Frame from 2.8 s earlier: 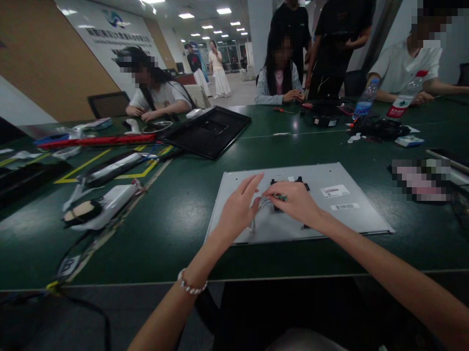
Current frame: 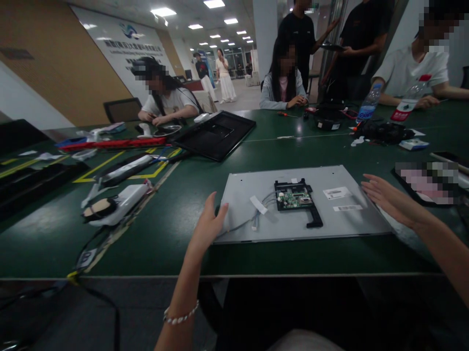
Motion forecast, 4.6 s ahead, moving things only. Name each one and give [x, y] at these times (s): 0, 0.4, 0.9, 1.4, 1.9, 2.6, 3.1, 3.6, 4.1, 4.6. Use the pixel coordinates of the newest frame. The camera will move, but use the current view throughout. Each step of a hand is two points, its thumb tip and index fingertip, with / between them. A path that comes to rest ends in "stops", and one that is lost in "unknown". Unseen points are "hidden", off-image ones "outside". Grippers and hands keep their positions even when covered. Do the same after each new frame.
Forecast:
silver LCD panel: [299, 203] [299, 203] [259, 199] [228, 201] [216, 199] stops
circuit board in black bracket with cables: [294, 198] [294, 198] [255, 194] [224, 196] [212, 194] [213, 193] [204, 182] [203, 182] [203, 182] [207, 180]
long white tape strip: [259, 205] [259, 205] [223, 201] [190, 202] [185, 203] [179, 204] [173, 193] [177, 175] [182, 156] [195, 161]
short white tape piece: [295, 180] [295, 180] [262, 179] [234, 180] [223, 180] hidden hidden hidden hidden hidden
left hand: [225, 204]/[218, 192] [223, 201]/[218, 189] [199, 200]/[185, 188] [195, 202]/[186, 191] [199, 204]/[192, 193] [224, 210]/[214, 191] [217, 192]/[208, 180] [177, 199]/[177, 190] [183, 163]/[181, 163] [206, 168]/[210, 164]
right hand: [369, 183]/[364, 177] [373, 178]/[361, 173] [319, 190]/[315, 178] [275, 222]/[272, 200] [254, 221]/[249, 204] [253, 220]/[248, 204] stops

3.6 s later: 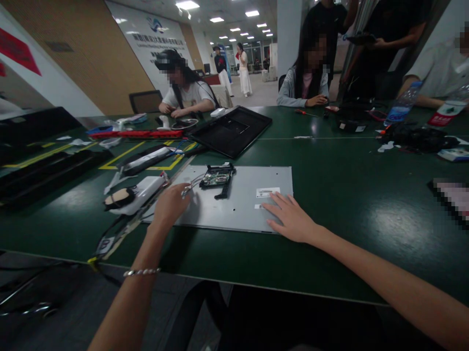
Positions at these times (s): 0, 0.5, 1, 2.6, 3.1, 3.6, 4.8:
silver LCD panel: [230, 197] [230, 197] [230, 197] hidden hidden hidden [285, 203]
circuit board in black bracket with cables: [218, 177] [218, 177] [221, 176] hidden hidden hidden [262, 183]
long white tape strip: [193, 169] [199, 150] [212, 159] stops
left hand: [191, 193]/[191, 184] [198, 157]/[197, 157] [220, 164]/[225, 160] unknown
right hand: [268, 223]/[264, 205] [267, 222]/[262, 205] [266, 221]/[262, 204] [301, 173]/[297, 171] [309, 174]/[306, 169] [344, 179]/[338, 172] [363, 185]/[358, 176]

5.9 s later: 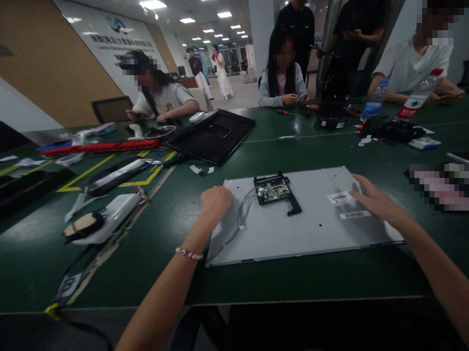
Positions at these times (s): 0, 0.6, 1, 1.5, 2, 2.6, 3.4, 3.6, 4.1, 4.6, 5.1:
circuit board in black bracket with cables: [273, 190] [277, 190] [277, 190] [295, 203] [295, 205] [298, 206] [297, 205] stops
short white tape piece: [211, 170] [211, 170] [211, 170] [211, 170] [211, 170] [211, 170] hidden hidden [213, 167] [252, 174] [301, 183]
left hand: [225, 192]/[223, 198] [240, 186]/[233, 181] [270, 207]/[267, 174] [285, 225]/[286, 183] [228, 178]/[225, 173] [222, 178]/[223, 170] [208, 176]/[215, 171] [209, 173]/[215, 171] [209, 170]/[214, 168] [281, 174]/[286, 170] [296, 185]/[299, 183]
right hand: [350, 190]/[351, 176] [345, 199]/[343, 187] [345, 199]/[344, 187] [346, 199]/[343, 187] [348, 197]/[347, 186] [353, 196]/[352, 183] [326, 206]/[321, 180] [312, 215]/[306, 177] stops

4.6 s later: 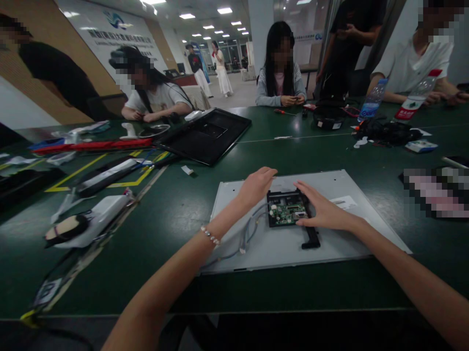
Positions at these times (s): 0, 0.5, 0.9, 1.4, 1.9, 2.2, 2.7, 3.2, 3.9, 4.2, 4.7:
long white tape strip: [187, 171] [187, 171] [187, 171] [187, 171] [187, 171] [187, 171] [190, 173] [220, 154] [258, 232] [259, 238] [260, 239]
short white tape piece: [244, 178] [292, 187] [293, 188] stops
left hand: [271, 179]/[277, 174] [286, 190]/[290, 188] [288, 192]/[293, 188] [285, 190]/[294, 184] [282, 185]/[289, 178] [222, 163]/[224, 163] [193, 174]/[194, 172] [219, 155]/[224, 151] [269, 249]/[280, 235] [271, 252]/[277, 242] [262, 250]/[268, 234]
right hand: [298, 223]/[294, 183] [299, 223]/[294, 183] [299, 223]/[294, 183] [299, 225]/[294, 185] [298, 224]/[293, 187] [300, 215]/[294, 186] [300, 213]/[295, 185] [303, 209]/[298, 183] [277, 248]/[260, 238] [279, 249]/[262, 238] [276, 253]/[264, 234]

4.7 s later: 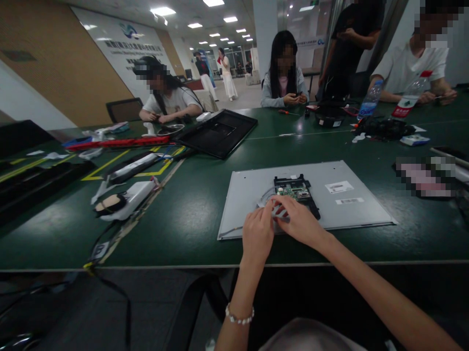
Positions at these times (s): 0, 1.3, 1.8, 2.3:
long white tape strip: [267, 206] [264, 204] [256, 200] [261, 204]
left hand: [268, 215]/[273, 203] [260, 212]/[263, 200] [264, 214]/[267, 205] [266, 212]/[266, 206]
right hand: [280, 218]/[270, 201] [277, 213]/[266, 211] [275, 218]/[266, 216] [288, 219]/[278, 209]

